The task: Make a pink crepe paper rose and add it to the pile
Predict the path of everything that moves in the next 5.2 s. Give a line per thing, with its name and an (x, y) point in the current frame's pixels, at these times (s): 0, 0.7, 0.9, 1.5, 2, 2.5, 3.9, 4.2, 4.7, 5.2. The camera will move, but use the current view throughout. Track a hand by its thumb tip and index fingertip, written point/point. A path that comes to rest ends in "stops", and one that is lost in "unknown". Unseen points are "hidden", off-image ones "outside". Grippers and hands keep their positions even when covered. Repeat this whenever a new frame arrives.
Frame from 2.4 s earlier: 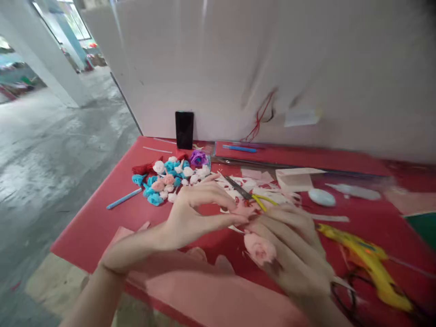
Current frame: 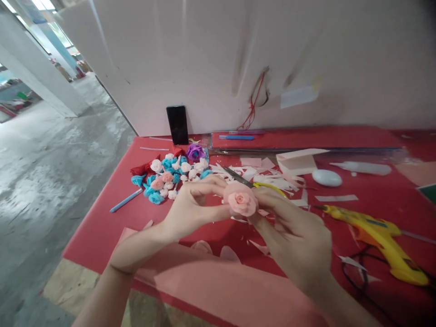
pink crepe paper rose on wire stem: (240, 200) (249, 194) (247, 197) (247, 202) (246, 201) (240, 199) (245, 196) (238, 195) (235, 193) (239, 193)
left hand: (245, 214)/(241, 206) (235, 197)/(246, 210) (242, 202)/(243, 203) (248, 210)/(243, 211) (245, 207)/(241, 206) (239, 203)/(239, 204) (253, 211)/(242, 187) (250, 203)/(244, 186) (241, 195)/(241, 188) (239, 191)/(243, 188)
right hand: (245, 200)/(239, 209) (242, 200)/(240, 214) (239, 204)/(235, 214) (235, 210)/(240, 221) (237, 206)/(237, 211) (226, 218)/(235, 213) (243, 206)/(239, 211) (234, 202)/(234, 212) (230, 203)/(234, 214) (236, 203)/(237, 215)

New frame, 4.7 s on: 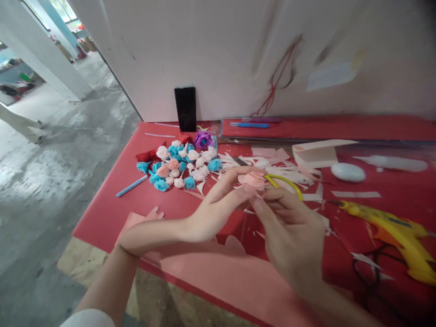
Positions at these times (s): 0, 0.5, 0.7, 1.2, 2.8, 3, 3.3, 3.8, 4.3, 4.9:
pink crepe paper rose on wire stem: (253, 183) (258, 182) (258, 182) (257, 190) (249, 205) (246, 204) (262, 190) (270, 187) (264, 193) (260, 197)
left hand: (261, 185)/(260, 178) (260, 180)/(262, 178) (262, 191)/(261, 174) (259, 195)/(264, 174) (263, 208)/(283, 190) (258, 205)/(283, 189) (246, 197)/(259, 171) (272, 192)/(263, 195) (264, 196)/(262, 195) (273, 209)/(263, 200)
right hand: (246, 193)/(250, 204) (254, 193)/(254, 206) (256, 196)/(257, 208) (254, 200)/(255, 215) (244, 214)/(257, 220) (244, 214)/(245, 223) (262, 198)/(262, 209) (260, 196)/(268, 213) (256, 200)/(263, 220) (261, 206)/(259, 218)

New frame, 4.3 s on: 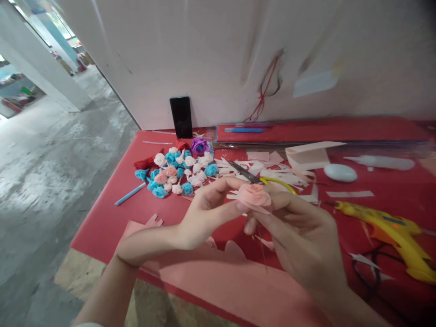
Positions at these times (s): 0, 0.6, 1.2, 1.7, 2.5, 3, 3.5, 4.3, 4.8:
pink crepe paper rose on wire stem: (254, 197) (250, 201) (243, 210) (239, 215) (242, 212) (239, 208) (235, 212) (241, 220) (242, 207)
left hand: (252, 201)/(251, 200) (262, 213)/(253, 204) (243, 224)/(249, 216) (243, 226)/(244, 228) (251, 222)/(253, 219) (248, 215)/(256, 213) (241, 220)/(255, 223) (250, 232)/(262, 224) (250, 221)/(256, 192)
right hand: (248, 205)/(255, 224) (253, 210)/(251, 222) (267, 210)/(263, 231) (266, 225)/(246, 222) (272, 212)/(259, 231) (266, 212)/(251, 221) (267, 225)/(243, 228) (257, 219)/(249, 239) (251, 207)/(252, 237)

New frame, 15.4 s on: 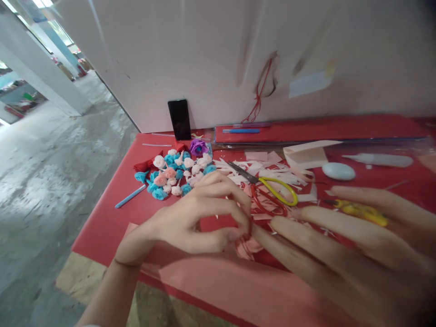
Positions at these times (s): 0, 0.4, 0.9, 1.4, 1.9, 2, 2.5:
left hand: (244, 236)/(242, 239) (246, 240)/(237, 242) (251, 244)/(242, 247) (244, 232)/(245, 243) (254, 246)/(246, 245) (253, 239)/(246, 241) (247, 223)/(245, 235)

